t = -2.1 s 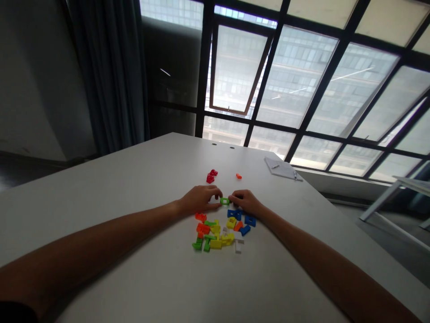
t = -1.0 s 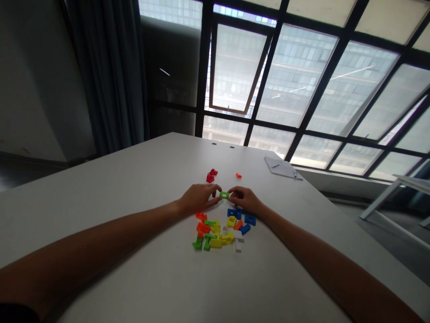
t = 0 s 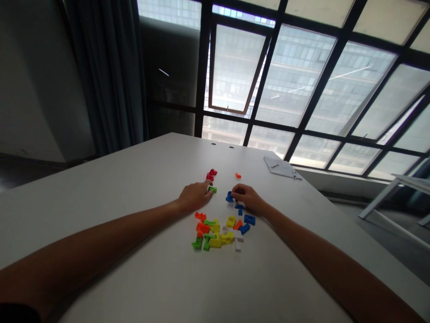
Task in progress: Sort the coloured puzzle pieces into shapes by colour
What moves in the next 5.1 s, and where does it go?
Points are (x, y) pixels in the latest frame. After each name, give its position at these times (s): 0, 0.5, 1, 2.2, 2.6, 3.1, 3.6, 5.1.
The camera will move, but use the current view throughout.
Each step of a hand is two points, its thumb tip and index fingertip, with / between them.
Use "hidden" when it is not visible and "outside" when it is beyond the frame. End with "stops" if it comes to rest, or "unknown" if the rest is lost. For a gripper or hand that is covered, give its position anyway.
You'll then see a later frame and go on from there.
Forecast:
blue notched puzzle piece: (230, 197) (228, 195) (227, 196) (226, 195) (243, 182) (258, 178) stops
blue H-shaped puzzle piece: (240, 210) (240, 210) (240, 210) (240, 210) (240, 210) (240, 210) (240, 210) (229, 202)
left hand: (213, 191)/(211, 185) (226, 199)/(223, 201) (226, 202)/(222, 197) (225, 200)/(223, 193) (221, 199)/(222, 189) (221, 201)/(225, 193) (222, 203)/(225, 198) (225, 203)/(226, 199)
right hand: (229, 195)/(232, 195) (229, 194)/(232, 193) (230, 196)/(232, 196) (229, 201)/(228, 193) (245, 185)/(247, 181) (258, 185)/(261, 178) (241, 201)/(235, 201) (233, 206)/(233, 195)

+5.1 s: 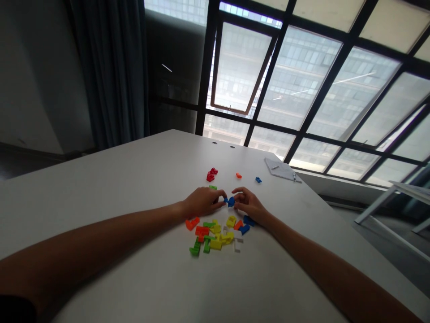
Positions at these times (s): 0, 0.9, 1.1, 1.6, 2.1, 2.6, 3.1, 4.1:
blue H-shaped puzzle piece: (230, 202) (228, 197) (227, 198) (243, 183) (266, 183) stops
blue puzzle piece with hole: (249, 221) (249, 221) (249, 221) (249, 221) (249, 221) (249, 221) (249, 221) (247, 202)
right hand: (233, 206)/(233, 195) (232, 203)/(230, 193) (232, 203)/(229, 191) (243, 188)/(246, 180) (269, 187)/(271, 188) (265, 188)/(265, 184) (266, 188)/(265, 186) (249, 209)/(248, 198)

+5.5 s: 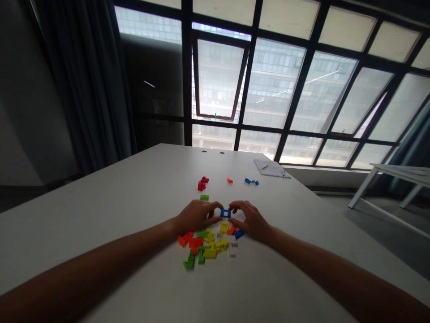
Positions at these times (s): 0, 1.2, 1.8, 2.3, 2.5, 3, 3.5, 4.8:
blue puzzle piece with hole: (226, 214) (255, 189) stops
blue oblong puzzle piece: (239, 234) (239, 234) (239, 234) (231, 208) (227, 215) (227, 215) (227, 215) (262, 190)
right hand: (230, 220)/(229, 209) (259, 193)/(258, 189) (243, 232)/(238, 223) (234, 214)/(235, 210) (232, 219)/(230, 216) (232, 220)/(230, 215) (232, 220)/(231, 214) (265, 195)/(264, 190)

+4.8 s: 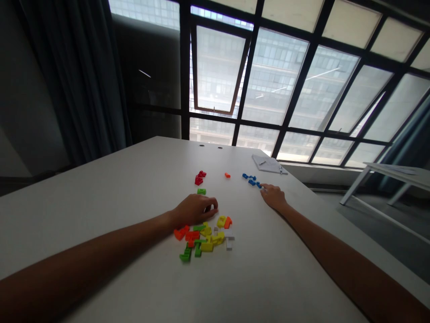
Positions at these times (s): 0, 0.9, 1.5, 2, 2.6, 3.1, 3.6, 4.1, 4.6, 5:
orange oblong puzzle piece: (228, 223) (229, 216) (223, 209) (223, 209) (228, 200) (234, 196) (219, 172) (219, 172) (222, 176) (222, 176)
right hand: (262, 190)/(261, 186) (233, 216)/(229, 212) (226, 216)/(225, 210) (227, 215)/(225, 210) (233, 204)/(234, 199) (237, 197)/(238, 199) (230, 186)/(230, 186) (218, 178)/(218, 167) (227, 184)/(222, 181) (224, 225)/(218, 217)

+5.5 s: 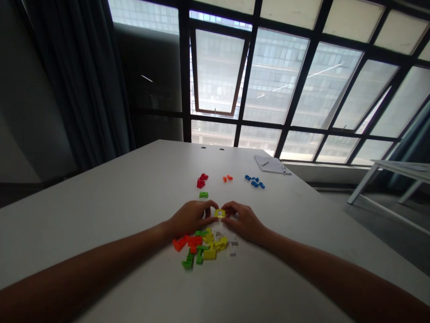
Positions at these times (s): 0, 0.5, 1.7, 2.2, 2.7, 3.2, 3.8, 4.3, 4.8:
yellow puzzle piece with hole: (220, 214) (221, 213) (242, 199) (239, 200) (231, 194) stops
yellow H-shaped puzzle piece: (209, 236) (209, 236) (209, 236) (209, 236) (209, 236) (213, 231) (221, 220) (221, 215) (222, 214)
left hand: (218, 218)/(219, 210) (218, 218)/(219, 208) (216, 215)/(219, 204) (215, 216)/(219, 209) (216, 218)/(216, 219) (215, 218)/(216, 218) (217, 218)/(219, 215) (217, 218)/(217, 213) (218, 218)/(217, 212)
right hand: (222, 221)/(221, 212) (226, 219)/(223, 211) (246, 202)/(246, 200) (243, 203)/(240, 203) (241, 206)/(234, 200) (231, 224)/(218, 229) (228, 217)/(219, 217) (227, 221)/(223, 210) (228, 219)/(225, 212)

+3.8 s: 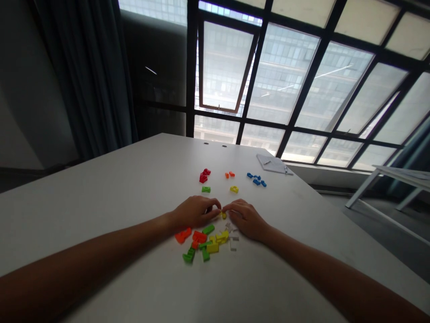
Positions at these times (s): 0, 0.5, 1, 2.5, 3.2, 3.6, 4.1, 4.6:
yellow H-shaped puzzle piece: (222, 214) (222, 209) (224, 209) (241, 191) stops
yellow notched puzzle piece: (222, 237) (222, 237) (222, 237) (222, 237) (223, 228) (225, 212) stops
right hand: (230, 212)/(221, 211) (228, 216)/(225, 205) (230, 214)/(227, 207) (247, 199)/(246, 184) (223, 232)/(219, 227) (229, 213)/(227, 208) (228, 219)/(227, 209) (229, 218)/(227, 209)

